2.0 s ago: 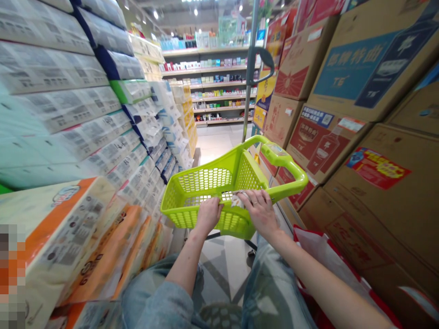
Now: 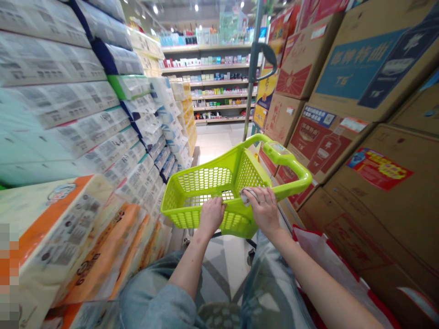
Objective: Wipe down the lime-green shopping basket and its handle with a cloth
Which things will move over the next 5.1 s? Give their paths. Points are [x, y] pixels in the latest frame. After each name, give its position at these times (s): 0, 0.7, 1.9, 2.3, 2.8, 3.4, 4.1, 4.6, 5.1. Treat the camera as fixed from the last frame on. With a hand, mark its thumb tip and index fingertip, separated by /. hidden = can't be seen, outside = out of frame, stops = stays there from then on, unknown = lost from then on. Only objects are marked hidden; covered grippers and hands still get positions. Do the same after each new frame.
small whitish cloth: [245, 197] [235, 199] [228, 200] [233, 200] [246, 196] [238, 220] [242, 212] [243, 212] [226, 213]
left hand: [224, 204]/[222, 205] [212, 206]/[207, 206] [215, 207]/[210, 208] stops
right hand: [250, 201]/[243, 191] [241, 201]/[235, 192] [235, 202]/[228, 195] [242, 204]/[233, 195] [255, 200]/[246, 190] [250, 222]/[238, 216] [253, 219]/[242, 209] [249, 215]/[244, 210] [231, 215]/[228, 214]

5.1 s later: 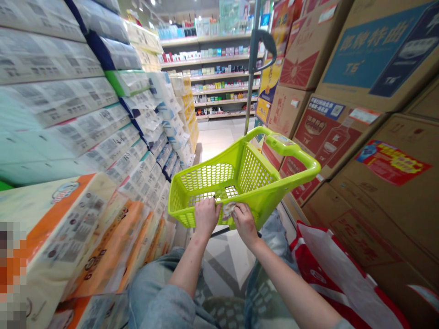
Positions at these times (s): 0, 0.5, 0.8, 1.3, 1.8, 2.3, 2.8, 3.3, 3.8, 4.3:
small whitish cloth: [229, 210] [266, 202] [268, 196] [256, 200] [230, 208] [263, 197] [272, 193] [249, 204] [258, 199] [268, 196]
right hand: [234, 212]/[231, 211] [268, 205]/[266, 202] [268, 197]/[268, 193] [259, 201]/[257, 195] [233, 207]/[231, 207] [267, 197]/[264, 191] [276, 193]/[273, 188] [255, 204]/[250, 200] [263, 203]/[257, 197] [271, 199]/[269, 193]

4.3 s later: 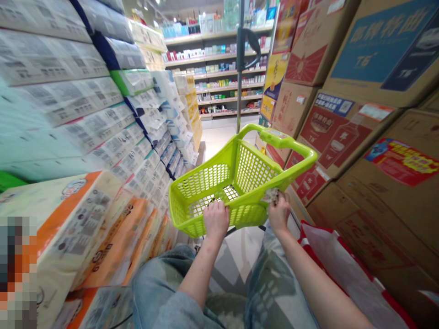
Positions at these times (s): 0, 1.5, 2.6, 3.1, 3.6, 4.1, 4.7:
lime-green shopping cart basket: [231, 181] [231, 180] [229, 181] [226, 182] [222, 182] [217, 183] [216, 184]
small whitish cloth: [271, 196] [271, 192] [260, 200] [260, 203] [247, 201] [231, 209] [237, 203]
left hand: [226, 207]/[224, 208] [227, 206]/[225, 208] [227, 207]/[224, 208] [216, 213]/[214, 216] [215, 215]/[212, 219] [215, 215]/[212, 220] [218, 215]/[216, 220]
right hand: [274, 199]/[272, 193] [273, 195]/[272, 190] [260, 202]/[260, 199] [260, 202]/[260, 200] [247, 202]/[247, 201] [230, 209]/[231, 210] [238, 199]/[237, 200]

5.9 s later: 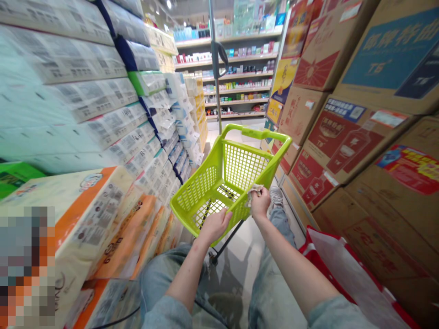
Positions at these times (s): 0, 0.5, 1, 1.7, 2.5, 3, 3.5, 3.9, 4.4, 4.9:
small whitish cloth: [254, 192] [252, 192] [241, 205] [233, 216] [231, 222] [229, 230] [229, 233] [229, 235] [240, 209] [238, 207]
right hand: [253, 190]/[254, 190] [252, 191]/[252, 190] [241, 204]/[240, 205] [230, 215]/[229, 218] [226, 219]/[224, 220] [225, 221]/[222, 223] unknown

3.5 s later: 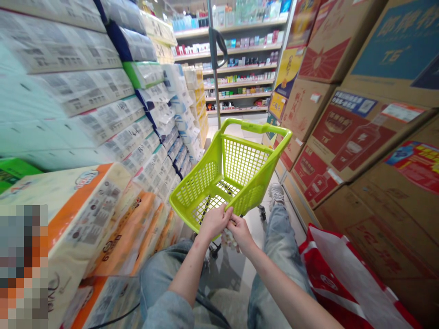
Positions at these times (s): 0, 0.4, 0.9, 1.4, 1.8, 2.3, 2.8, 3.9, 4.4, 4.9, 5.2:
small whitish cloth: [229, 231] [229, 233] [240, 207] [238, 205] [240, 201] [239, 200] [238, 200] [245, 192] [244, 196] [243, 202] [235, 211]
left hand: [231, 208]/[227, 209] [231, 209]/[226, 210] [232, 210]/[227, 210] [232, 211]/[227, 210] [232, 210]/[227, 210] [232, 208]/[226, 208] [230, 210]/[227, 208] [229, 214]/[227, 209] [222, 214]/[220, 219] [225, 213]/[222, 221] [227, 212]/[225, 218]

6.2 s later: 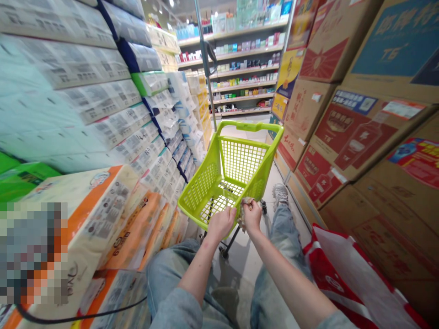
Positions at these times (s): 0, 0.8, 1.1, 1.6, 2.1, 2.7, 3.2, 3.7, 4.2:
small whitish cloth: [246, 205] [239, 219] [241, 219] [240, 224] [240, 224] [239, 223] [243, 194] [245, 186] [242, 188]
left hand: [234, 209]/[232, 215] [236, 209]/[233, 215] [236, 209]/[234, 215] [237, 209]/[234, 214] [238, 208]/[235, 214] [238, 208]/[235, 214] [237, 208]/[237, 213] [237, 210]/[236, 215] [219, 215]/[215, 222]
right hand: [244, 203]/[244, 203] [239, 218]/[237, 215] [241, 215]/[240, 213] [238, 224]/[236, 221] [239, 223]/[237, 220] [238, 223]/[236, 221] [245, 198]/[242, 196] [246, 187]/[242, 186] [245, 189]/[241, 189]

